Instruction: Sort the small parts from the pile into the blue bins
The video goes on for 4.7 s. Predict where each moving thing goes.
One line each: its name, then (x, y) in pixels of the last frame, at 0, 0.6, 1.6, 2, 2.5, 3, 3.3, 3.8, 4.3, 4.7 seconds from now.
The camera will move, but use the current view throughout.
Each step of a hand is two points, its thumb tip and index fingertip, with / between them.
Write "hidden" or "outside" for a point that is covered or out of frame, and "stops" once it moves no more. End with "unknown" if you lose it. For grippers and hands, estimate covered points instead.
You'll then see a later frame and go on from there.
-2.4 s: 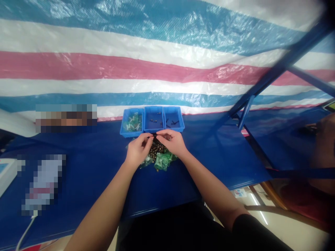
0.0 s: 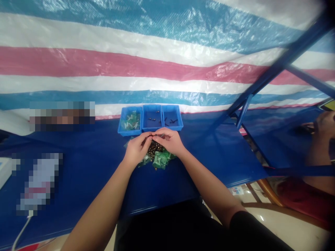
small clear green plastic packet: hidden hidden (165, 138) (165, 138) (165, 138) (160, 138) (152, 133) stops
left hand: (150, 139)/(152, 134) (151, 139)/(151, 134) (149, 138)/(150, 133) (149, 138)/(151, 134) (150, 138)/(152, 135) (152, 139)/(152, 137) (146, 136)/(146, 135) (146, 134)/(148, 133) stops
right hand: (154, 138)/(152, 135) (155, 138)/(153, 133) (171, 123)/(171, 118) (166, 135)/(168, 133) (167, 136)/(167, 135) (159, 138)/(156, 136) (159, 135)/(158, 132) (158, 132)/(161, 136) (159, 131)/(160, 134) (159, 131)/(159, 133)

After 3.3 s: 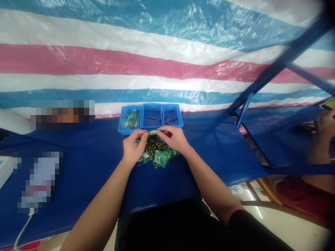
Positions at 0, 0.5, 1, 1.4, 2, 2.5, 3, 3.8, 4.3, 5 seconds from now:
left hand: (146, 135)/(146, 134) (146, 133)/(148, 132) (147, 132)/(147, 135) (147, 132)/(147, 134) (147, 132)/(146, 132) (149, 134)/(145, 131) (149, 136)/(147, 132) (149, 136)/(147, 131) (148, 133)/(145, 127) (147, 134)/(146, 132)
right hand: (159, 134)/(158, 131) (158, 131)/(160, 135) (159, 130)/(160, 133) (158, 130)/(159, 132) (161, 126)/(159, 131) (159, 132)/(159, 131) (159, 132)/(159, 131) (159, 132)/(159, 129) (160, 129)/(160, 122) (159, 130)/(159, 130)

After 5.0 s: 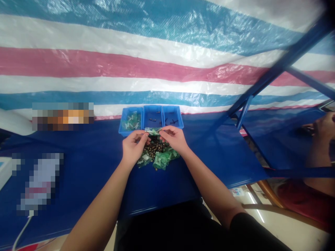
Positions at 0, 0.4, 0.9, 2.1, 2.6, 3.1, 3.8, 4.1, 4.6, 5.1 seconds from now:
left hand: (148, 135)/(147, 133) (148, 137)/(147, 134) (149, 137)/(148, 134) (153, 140)/(150, 131) (150, 136)/(147, 134) (150, 137)/(148, 137) (148, 135)/(148, 133) (144, 135)/(146, 134) (149, 138)/(147, 134) (149, 138)/(147, 134)
right hand: (160, 132)/(160, 132) (159, 134)/(160, 133) (159, 134)/(162, 129) (162, 130)/(163, 122) (159, 133)/(160, 128) (159, 134)/(160, 130) (159, 133)/(159, 132) (160, 131)/(159, 133) (158, 135)/(162, 131) (158, 136)/(159, 133)

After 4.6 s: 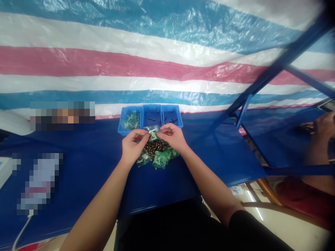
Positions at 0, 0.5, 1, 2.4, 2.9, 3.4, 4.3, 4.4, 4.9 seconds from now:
small clear green plastic packet: (153, 132) (153, 132) (153, 133) (153, 131) (152, 132) (153, 132) (154, 132) (153, 131) (125, 119)
left hand: (149, 137)/(146, 133) (148, 137)/(146, 134) (149, 137)/(146, 134) (148, 135)/(147, 134) (146, 135)/(145, 133) (148, 136)/(145, 133) (150, 138)/(150, 134) (148, 136)/(149, 133) (126, 127)/(124, 123)
right hand: (158, 135)/(161, 130) (157, 135)/(158, 132) (157, 135)/(158, 132) (159, 132)/(160, 130) (159, 133)/(159, 132) (158, 134)/(159, 132) (160, 132)/(160, 129) (160, 131)/(160, 128) (162, 129)/(160, 129)

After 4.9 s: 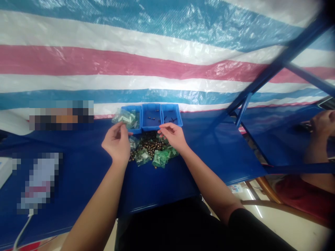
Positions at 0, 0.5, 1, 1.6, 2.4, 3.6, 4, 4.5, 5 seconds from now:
small clear green plastic packet: (124, 118) (132, 120) stops
left hand: (125, 126)/(123, 122) (128, 128)/(124, 123) (132, 129)/(128, 123) (140, 133)/(143, 129) (149, 137)/(150, 134) stops
right hand: (161, 128)/(160, 128) (161, 129)/(159, 129) (154, 142)/(150, 142) (152, 142)/(151, 144) (154, 136)/(154, 135) (156, 135)/(154, 132) stops

